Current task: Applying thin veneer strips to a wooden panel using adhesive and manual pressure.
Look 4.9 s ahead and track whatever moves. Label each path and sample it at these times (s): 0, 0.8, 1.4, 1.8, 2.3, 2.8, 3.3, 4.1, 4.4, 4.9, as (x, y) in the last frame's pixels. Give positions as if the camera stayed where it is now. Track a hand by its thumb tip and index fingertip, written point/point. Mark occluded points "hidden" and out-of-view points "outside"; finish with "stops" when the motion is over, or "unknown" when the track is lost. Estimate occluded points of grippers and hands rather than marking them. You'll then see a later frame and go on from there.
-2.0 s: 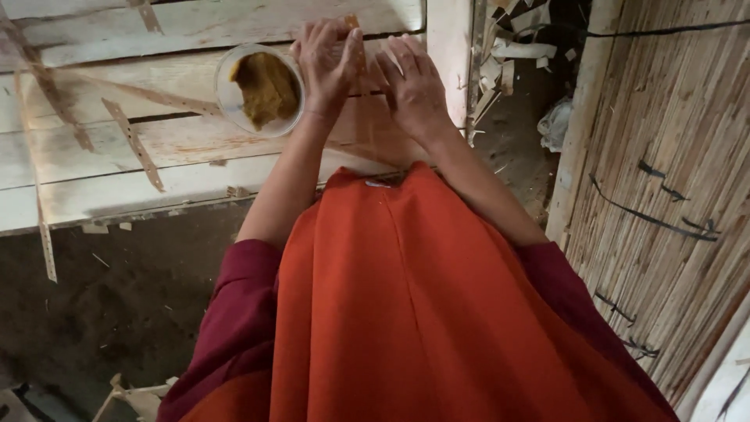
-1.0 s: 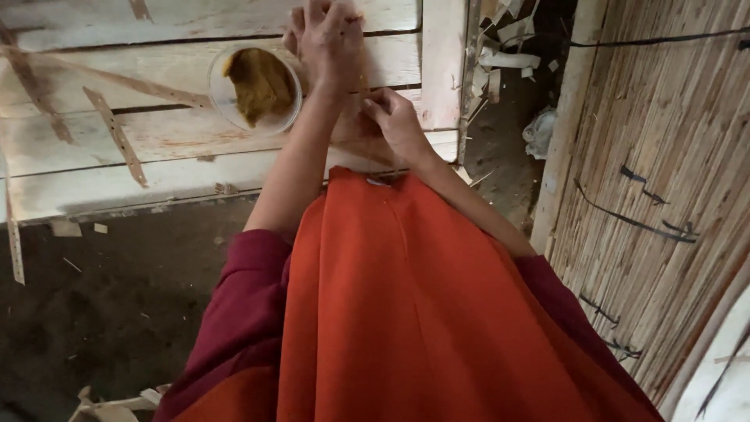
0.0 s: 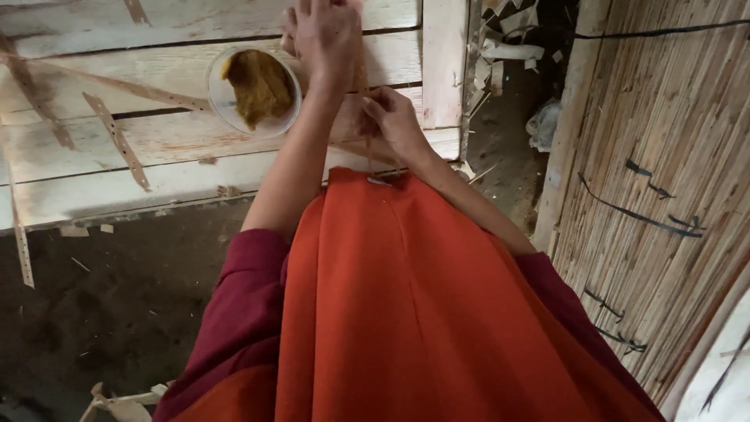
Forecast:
clear plastic tub of brown adhesive: (254, 90) (254, 90) (248, 83) (240, 76) (236, 73) (231, 65) stops
left hand: (342, 11)/outside (361, 47)/(362, 12) (365, 63)/(360, 16) (375, 90)/(361, 19) (376, 94)/(360, 20) (373, 91)/(360, 17) (370, 96)/(360, 18) (351, 101)/(360, 18) (376, 112)/(360, 19) (363, 107)/(362, 19)
right hand: (361, 98)/(361, 107) (360, 98)/(354, 103) (356, 102)/(356, 105) (359, 104)/(356, 105) (361, 117)/(359, 108) (388, 126)/(398, 107) (374, 118)/(380, 120) (379, 132)/(373, 117) (373, 133)/(365, 129) (362, 117)/(369, 116)

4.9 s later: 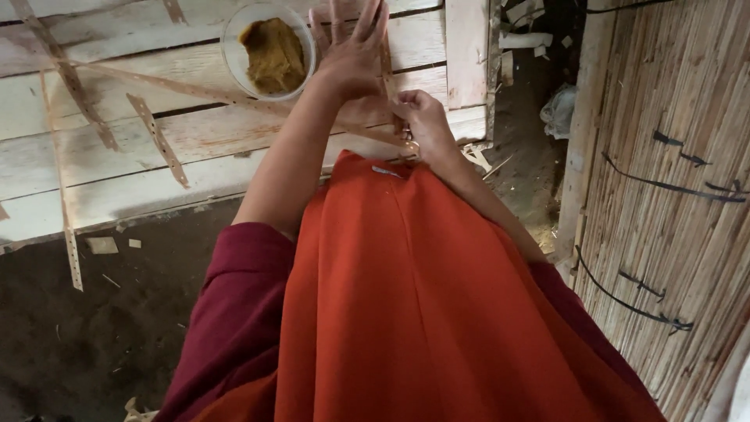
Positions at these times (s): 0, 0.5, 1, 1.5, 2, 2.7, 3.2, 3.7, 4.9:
long perforated brown tape strip: (229, 98) (230, 100) (230, 100) (221, 100) (164, 94) (184, 93) (189, 91) (217, 91) (151, 97)
left hand: (389, 91)/(385, 5) (395, 68)/(383, 7) (403, 91)/(384, 9) (399, 89)/(384, 7) (397, 83)/outside (398, 85)/outside (393, 80)/outside (412, 83)/(381, 1) (253, 119)/(281, 146)
right hand: (388, 103)/(394, 101) (385, 106)/(396, 106) (387, 104)/(394, 108) (361, 116)/(362, 119) (381, 36)/outside (403, 4)/outside (396, 52)/outside (384, 78)/(412, 32) (372, 38)/outside

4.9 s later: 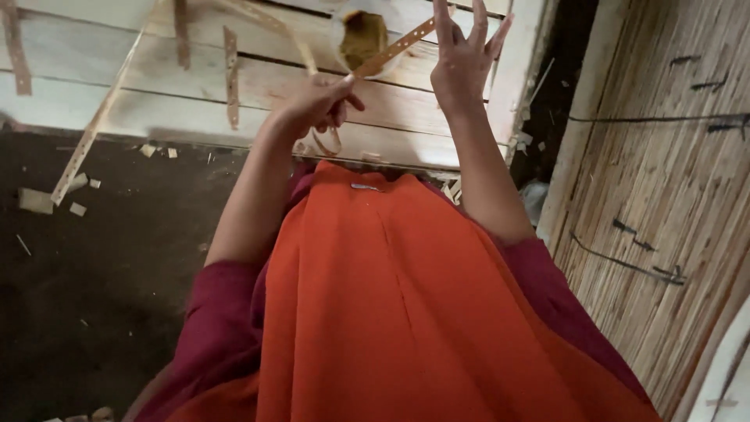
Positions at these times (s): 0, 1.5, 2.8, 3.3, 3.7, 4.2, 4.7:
long perforated brown tape strip: (275, 26) (295, 68) (376, 149) (372, 148) (356, 146) (402, 150) (365, 139)
left hand: (353, 76)/(361, 111) (433, 140)/(425, 169) (494, 165)/(510, 134) (489, 170)/(509, 137) (488, 167)/(506, 138) (540, 158)/(537, 148) (509, 135)/(509, 137)
right hand: (464, 52)/outside (454, 90)/(428, 89) (506, 159)/(500, 169) (510, 154)/(508, 171) (506, 163)/(504, 169) (551, 154)/(539, 157) (512, 147)/(504, 154)

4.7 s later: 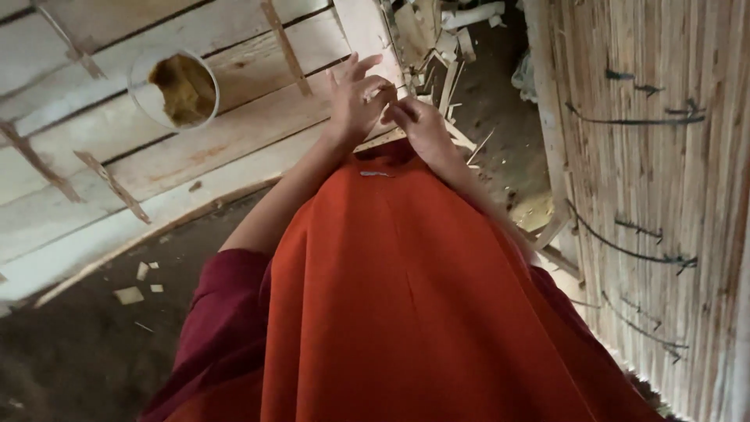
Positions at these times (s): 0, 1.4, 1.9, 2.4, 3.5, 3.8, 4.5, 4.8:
long perforated brown tape strip: (240, 191) (364, 136) (387, 126) (417, 134) (221, 191) (200, 186) (110, 206) (232, 175)
left hand: (389, 91)/(390, 93) (373, 126)/(394, 101) (374, 115)/(395, 99) (401, 117)/(429, 90) (183, 145)/(208, 163) (165, 134)/(190, 153) (32, 133)/(85, 108) (318, 65)/(333, 44)
right hand: (386, 111)/(385, 121) (380, 112)/(375, 122) (381, 111)/(376, 111) (436, 95)/(427, 84) (222, 2)/outside (186, 96)/(163, 101) (203, 106)/(172, 92) outside

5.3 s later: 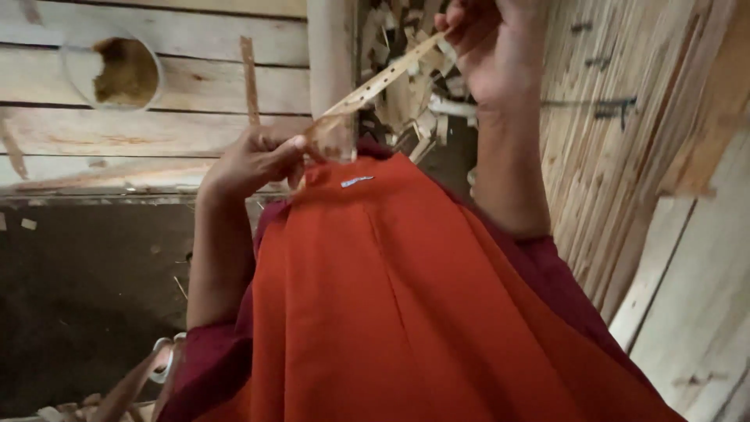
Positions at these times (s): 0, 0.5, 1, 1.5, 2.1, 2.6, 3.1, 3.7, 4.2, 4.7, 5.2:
long perforated brown tape strip: (307, 138) (252, 167) (277, 39) (296, 95) (293, 93) (317, 39) (322, 34) (321, 48) (332, 29) (347, 14) (331, 3)
left hand: (306, 142)/(316, 168) (320, 55)/outside outside outside outside outside outside outside outside outside outside

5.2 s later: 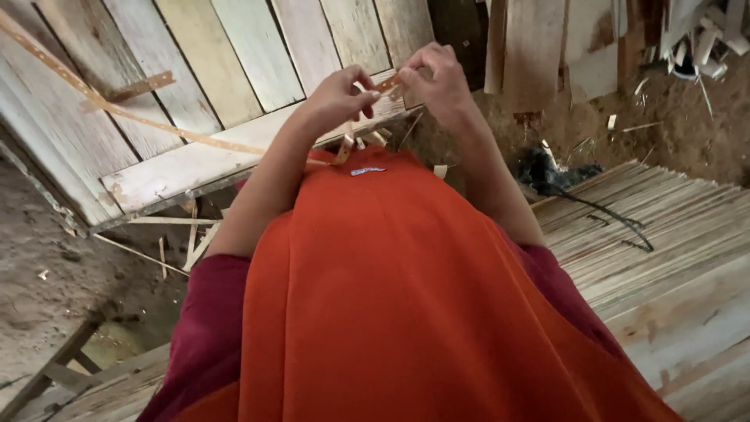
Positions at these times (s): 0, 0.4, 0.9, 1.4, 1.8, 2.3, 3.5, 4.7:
long perforated brown tape strip: (199, 138) (197, 134) (199, 136) (189, 131) (201, 137) (211, 137) (180, 155) (112, 167)
left hand: (378, 97)/(375, 96) (379, 81)/(368, 92) (382, 81)/(370, 75) (365, 87)/(362, 95) (379, 114)/(377, 113) (385, 116)/(390, 103) (304, 95)/(321, 80) (43, 98)/(54, 76)
right hand: (403, 71)/(409, 78) (411, 83)/(415, 88) (440, 71)/(435, 67) (377, 22)/outside (382, 30)/(381, 7) (397, 73)/(415, 61) (312, 84)/(311, 76) (69, 15)/outside

